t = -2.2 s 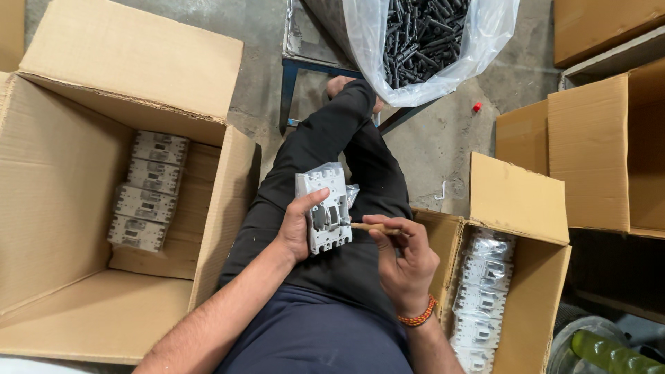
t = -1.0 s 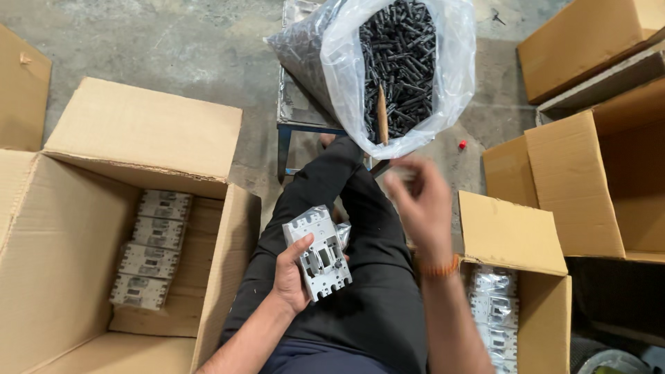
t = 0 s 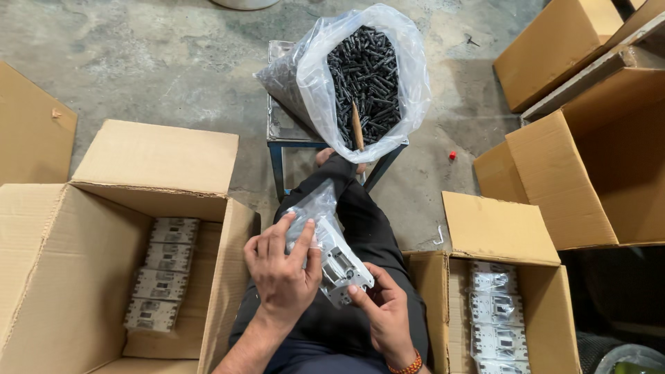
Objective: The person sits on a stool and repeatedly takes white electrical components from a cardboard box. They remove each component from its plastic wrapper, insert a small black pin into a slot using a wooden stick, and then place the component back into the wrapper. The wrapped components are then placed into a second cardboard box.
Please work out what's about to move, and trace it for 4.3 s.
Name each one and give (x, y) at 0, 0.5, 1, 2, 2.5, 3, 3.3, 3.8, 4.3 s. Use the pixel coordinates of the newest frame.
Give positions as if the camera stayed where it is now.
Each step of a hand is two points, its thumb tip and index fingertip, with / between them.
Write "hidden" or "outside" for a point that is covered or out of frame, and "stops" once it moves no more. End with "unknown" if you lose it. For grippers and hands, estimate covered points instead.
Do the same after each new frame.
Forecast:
white electrical component in clear wrapper: (335, 260) (349, 257) (376, 262) (381, 268) (372, 295) (358, 298) (371, 295) (486, 283) (460, 270)
left hand: (314, 244)/(309, 223) (342, 253)/(340, 243) (361, 256)/(359, 252) (381, 281)/(380, 283) (380, 317)/(375, 267) (341, 280)/(339, 274) (347, 283)/(348, 268) (358, 287)/(359, 286) (341, 278)/(338, 274)
right hand: (351, 287)/(355, 265) (364, 287)/(369, 268) (414, 278)/(417, 265) (383, 303)/(385, 252) (380, 260)/(368, 257) (360, 287)/(360, 271) (379, 281)/(372, 277) (506, 292)/(496, 289) (457, 273)/(453, 280)

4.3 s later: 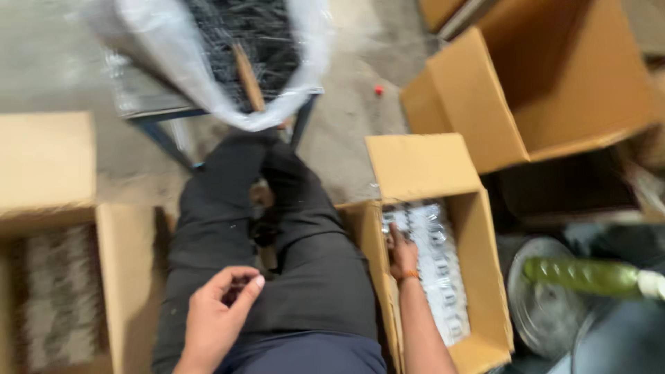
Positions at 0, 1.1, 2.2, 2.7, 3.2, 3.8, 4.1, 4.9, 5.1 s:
white electrical component in clear wrapper: (62, 338) (62, 338) (164, 315) (235, 305) (230, 311) (227, 309) (230, 309) (252, 291) (248, 292)
left hand: (258, 280)/(256, 276) (40, 357)/(63, 352) (130, 356)/(139, 324) (218, 302)/(228, 284) (215, 313)/(221, 298) (205, 299)/(216, 290) (190, 292)/(207, 287) (198, 284)/(219, 277) (190, 284)/(196, 284)
right hand: (393, 227)/(390, 235) (299, 233)/(306, 233) (274, 265)/(259, 256) (299, 277)/(292, 273) (297, 283)/(299, 298) (324, 283)/(317, 297) (291, 299)/(275, 278) (288, 285)/(281, 269) (291, 292)/(286, 276)

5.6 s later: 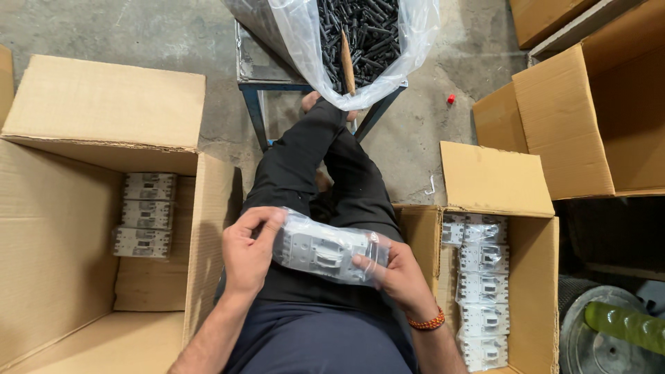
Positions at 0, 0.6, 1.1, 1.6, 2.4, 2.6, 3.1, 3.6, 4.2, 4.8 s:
pointed wooden stick: (348, 63) (348, 63) (348, 63) (348, 63) (348, 63) (348, 63) (348, 63) (348, 63) (346, 67) (373, 194)
white electrical component in clear wrapper: (323, 251) (334, 237) (278, 224) (282, 215) (284, 217) (286, 215) (286, 218) (291, 219) (285, 217) (285, 211)
small black pin: hidden hidden hidden hidden (328, 201) (318, 220) (302, 230) (309, 233) (302, 226) (302, 221)
left hand: (278, 211)/(283, 211) (246, 236)/(239, 194) (272, 218)/(293, 205) (276, 206)/(297, 199) (279, 208)/(302, 201) (280, 209)/(301, 200) (281, 210)/(301, 201) (293, 214)/(303, 204) (279, 206)/(300, 200) (280, 202)/(301, 195)
right hand: (357, 258)/(351, 244) (372, 240)/(362, 242) (329, 231)/(324, 221) (354, 64)/(357, 50) (343, 200)/(338, 193) (330, 222)/(327, 213) (312, 234)/(311, 226) (314, 234)/(319, 232) (338, 81)/(349, 79) (379, 187)/(378, 182)

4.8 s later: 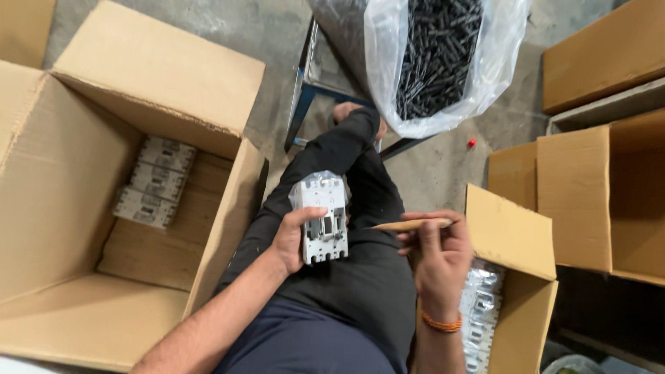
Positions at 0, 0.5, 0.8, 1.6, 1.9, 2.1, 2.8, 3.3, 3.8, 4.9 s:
pointed wooden stick: (412, 224) (375, 239) (375, 244) (368, 244) (368, 246) (364, 247) (374, 245) (434, 100) (409, 83) (409, 83)
white electrical component in clear wrapper: (323, 220) (322, 221) (321, 221) (321, 222) (321, 221) (321, 222) (321, 223) (321, 219) (325, 231) (382, 245)
left hand: (322, 211)/(340, 208) (321, 211)/(337, 206) (320, 210)/(337, 207) (324, 213)/(335, 207) (321, 213)/(336, 207) (322, 212)/(336, 209) (322, 214)/(334, 209) (320, 211)/(337, 208) (324, 224)/(340, 216) (362, 236)/(366, 226)
right hand: (431, 222)/(429, 217) (383, 239)/(388, 234) (381, 244)/(390, 238) (364, 246)/(370, 237) (369, 253)/(371, 237) (371, 252)/(367, 239) (376, 244)/(386, 238) (440, 122)/(453, 118) (346, 265)/(338, 254) (400, 262)/(399, 250)

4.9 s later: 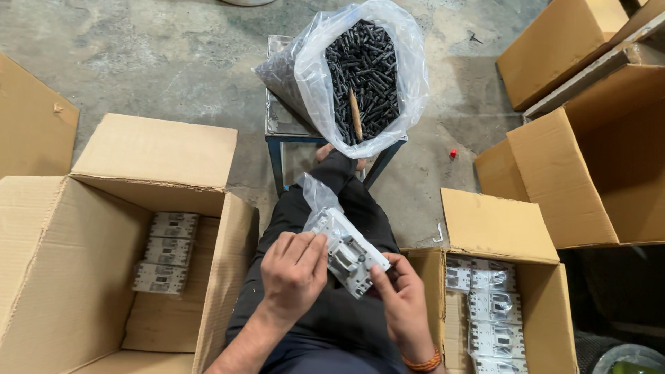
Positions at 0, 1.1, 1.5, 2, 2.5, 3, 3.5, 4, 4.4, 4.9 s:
white electrical component in clear wrapper: (348, 252) (371, 269) (371, 271) (353, 291) (413, 286) (462, 303) stops
left hand: (323, 246)/(322, 235) (357, 251)/(363, 254) (373, 293)/(368, 266) (345, 283)/(338, 269) (355, 281)/(360, 278) (356, 277)/(357, 277) (338, 265)/(336, 262) (151, 253)/(148, 254) (158, 275)/(165, 282) (153, 268)/(155, 275)
right hand: (374, 266)/(374, 256) (374, 319)/(388, 248) (369, 272)/(361, 264) (359, 283)/(351, 267) (433, 276)/(428, 270) (472, 313)/(463, 310) (462, 305)/(458, 327) (402, 264)/(407, 262) (370, 261)/(374, 261) (376, 259)/(379, 261)

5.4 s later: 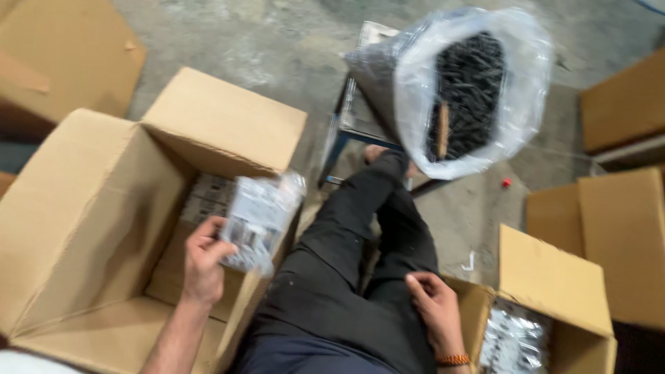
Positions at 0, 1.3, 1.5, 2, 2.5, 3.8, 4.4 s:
white electrical component in clear wrapper: (257, 224) (365, 302) (364, 299) (372, 304) (384, 306) (386, 312) (375, 286)
left hand: (231, 249)/(234, 232) (371, 292)/(368, 293) (371, 291)/(367, 292) (376, 296)/(371, 293) (362, 274)/(382, 283) (382, 336)/(402, 301) (368, 311)/(387, 281)
right hand: (409, 276)/(407, 276) (428, 331)/(436, 293) (435, 330)/(438, 328) (451, 353)/(447, 302) (429, 334)/(421, 305) (426, 285)/(422, 264) (471, 143)/(473, 136)

